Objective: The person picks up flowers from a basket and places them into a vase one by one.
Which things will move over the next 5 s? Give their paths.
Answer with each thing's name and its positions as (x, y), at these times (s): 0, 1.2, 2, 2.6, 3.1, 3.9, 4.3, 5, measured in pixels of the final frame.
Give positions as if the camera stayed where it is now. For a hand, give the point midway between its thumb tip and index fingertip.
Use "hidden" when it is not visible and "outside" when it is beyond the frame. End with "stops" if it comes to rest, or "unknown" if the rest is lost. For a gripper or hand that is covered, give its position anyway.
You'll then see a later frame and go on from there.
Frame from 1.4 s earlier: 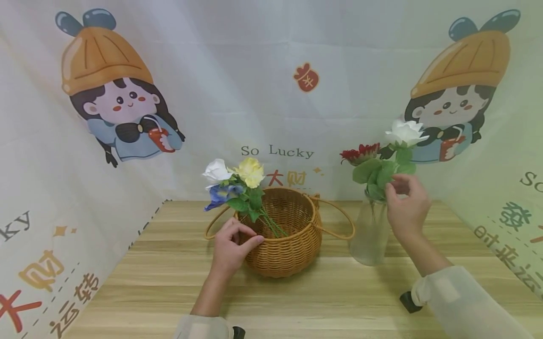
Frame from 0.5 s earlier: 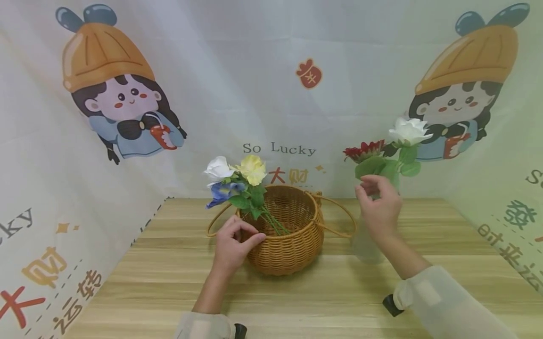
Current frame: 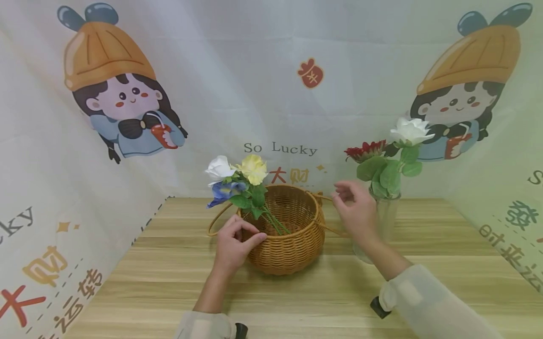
yellow flower: (253, 169) (253, 169) (253, 169) (259, 167) (257, 162) (282, 141) (308, 136) (350, 106)
right hand: (323, 188) (271, 189) (261, 207) (264, 204) (267, 198) (277, 185) (294, 182) (322, 162)

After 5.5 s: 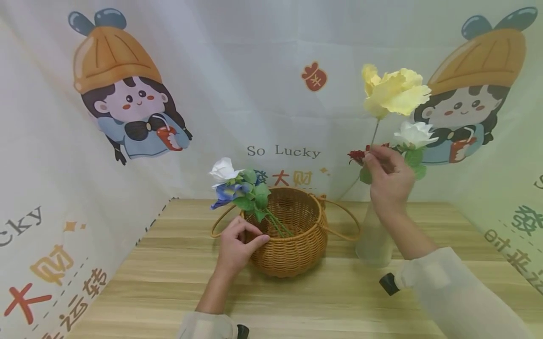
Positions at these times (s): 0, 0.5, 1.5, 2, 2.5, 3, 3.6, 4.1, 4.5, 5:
yellow flower: (394, 93) (402, 74) (401, 99) (393, 125) (392, 133) (390, 161) (388, 171) (396, 180) stops
right hand: (354, 151) (372, 140) (381, 154) (378, 173) (376, 179) (373, 184) (374, 194) (377, 206) (367, 213) (337, 212)

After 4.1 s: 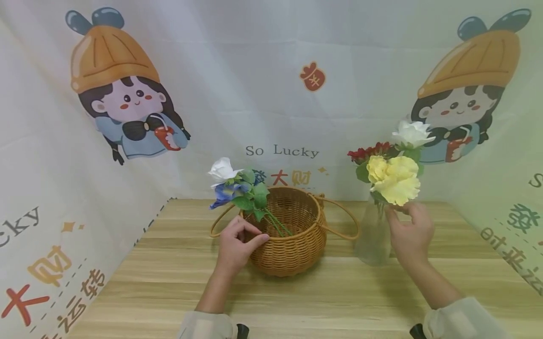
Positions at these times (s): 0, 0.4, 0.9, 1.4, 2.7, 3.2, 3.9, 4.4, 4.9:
white rose with leafy stem: (222, 170) (222, 170) (222, 170) (222, 170) (222, 170) (222, 170) (223, 168) (232, 160) (247, 136)
right hand: (375, 205) (365, 212) (336, 211) (306, 206) (266, 202) (265, 211) (266, 210) (268, 204) (271, 193)

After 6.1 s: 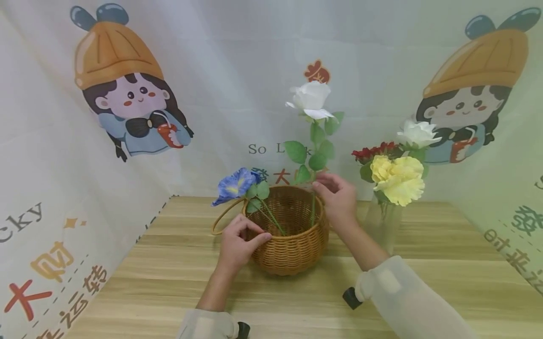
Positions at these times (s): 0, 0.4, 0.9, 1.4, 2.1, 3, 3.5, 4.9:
white rose with leafy stem: (311, 101) (360, 81) (401, 76) (393, 94) (414, 108) (537, 48) (540, 43) (520, 119)
right hand: (305, 178) (322, 170) (343, 169) (347, 183) (371, 197) (433, 157) (443, 143) (408, 181)

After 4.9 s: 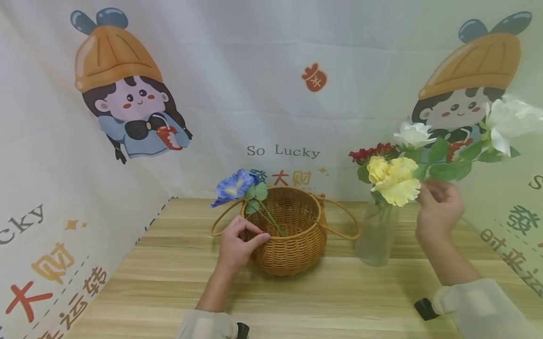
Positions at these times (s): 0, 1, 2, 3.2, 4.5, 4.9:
white rose with leafy stem: (512, 121) (487, 124) (483, 145) (469, 151) stops
right hand: (404, 181) (399, 185) (400, 197) (400, 216) (349, 220) (327, 215)

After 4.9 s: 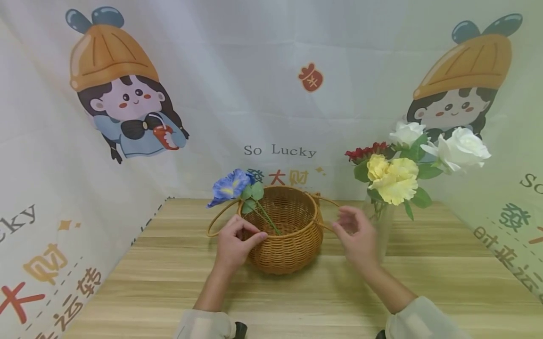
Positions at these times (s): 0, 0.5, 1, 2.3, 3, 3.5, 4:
right hand: (324, 213) (300, 204) (282, 196) (261, 203) (260, 211) stops

